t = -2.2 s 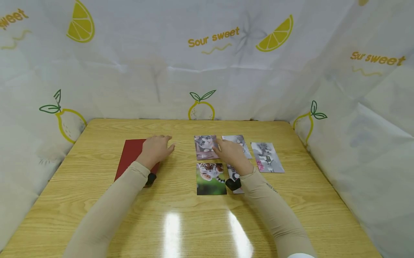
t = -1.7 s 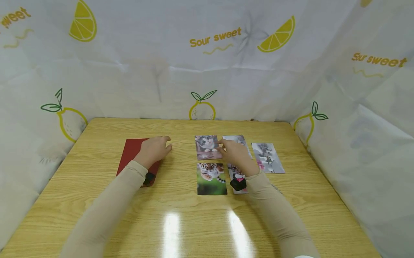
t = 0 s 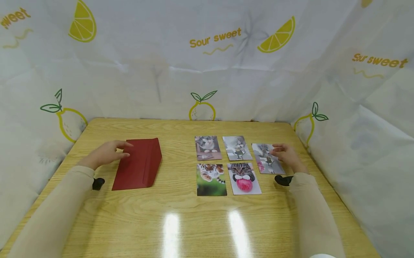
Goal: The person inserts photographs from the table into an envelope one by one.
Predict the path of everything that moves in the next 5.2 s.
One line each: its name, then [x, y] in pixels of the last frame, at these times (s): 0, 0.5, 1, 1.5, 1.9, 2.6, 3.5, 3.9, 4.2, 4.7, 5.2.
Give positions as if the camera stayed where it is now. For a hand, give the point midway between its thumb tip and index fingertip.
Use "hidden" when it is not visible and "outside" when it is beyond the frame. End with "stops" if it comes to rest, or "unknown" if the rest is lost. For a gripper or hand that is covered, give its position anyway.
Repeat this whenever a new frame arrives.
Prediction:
red envelope: [138, 164] [138, 164] [138, 164] [139, 164] [141, 164] [145, 164] [158, 164] [164, 163] stops
left hand: [135, 151] [139, 162] [139, 165] [139, 165] [140, 165] [145, 166] [158, 165] [164, 164] stops

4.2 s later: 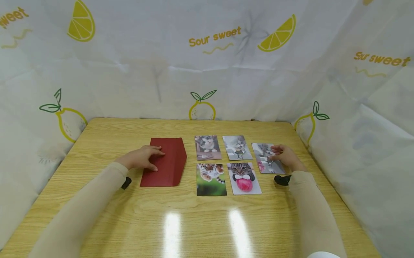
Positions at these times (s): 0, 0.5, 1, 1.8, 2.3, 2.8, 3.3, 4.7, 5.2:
right hand: [275, 153] [275, 153] [275, 153] [275, 152] [279, 148] [277, 151] [278, 153] [280, 150] [285, 141]

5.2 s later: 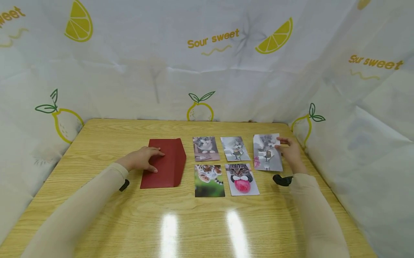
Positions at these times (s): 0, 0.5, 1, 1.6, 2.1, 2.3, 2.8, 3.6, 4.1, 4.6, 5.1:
cartoon cat photo with pink flower: [267, 152] [264, 134] [242, 131] [217, 142] [201, 156] [195, 159] [189, 163] [187, 165] [186, 166] stops
right hand: [282, 142] [282, 130] [262, 128] [237, 138] [219, 150] [213, 153] [206, 157] [203, 158] [201, 158] [200, 156] [198, 155]

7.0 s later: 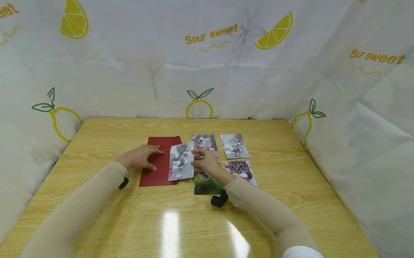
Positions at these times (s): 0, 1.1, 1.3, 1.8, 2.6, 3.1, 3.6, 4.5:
cartoon cat photo with pink flower: [182, 161] [181, 161] [181, 161] [178, 160] [176, 159] [174, 159] stops
right hand: [195, 158] [194, 157] [193, 157] [189, 157] [184, 156] [182, 156] [183, 155] [178, 157]

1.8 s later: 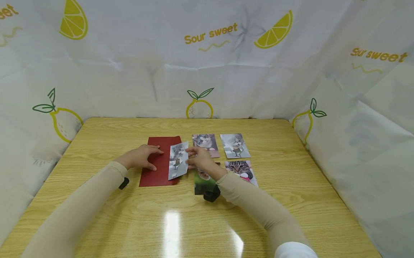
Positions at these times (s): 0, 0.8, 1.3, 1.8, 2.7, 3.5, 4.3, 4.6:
right hand: [189, 157] [184, 156] [182, 156] [184, 156] [178, 157] [175, 159] [175, 160] [178, 155]

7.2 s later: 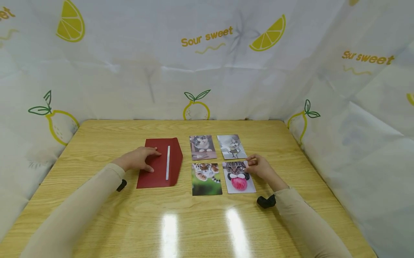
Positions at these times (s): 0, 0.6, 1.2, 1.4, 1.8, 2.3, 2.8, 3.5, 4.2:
tabby cat photo with pink ball: [239, 177] [239, 176] [238, 168] [237, 164] [223, 159] [203, 157] [188, 158] [184, 160] [184, 162]
right hand: [251, 166] [251, 163] [252, 153] [251, 150] [240, 147] [221, 147] [205, 147] [200, 148] [199, 150]

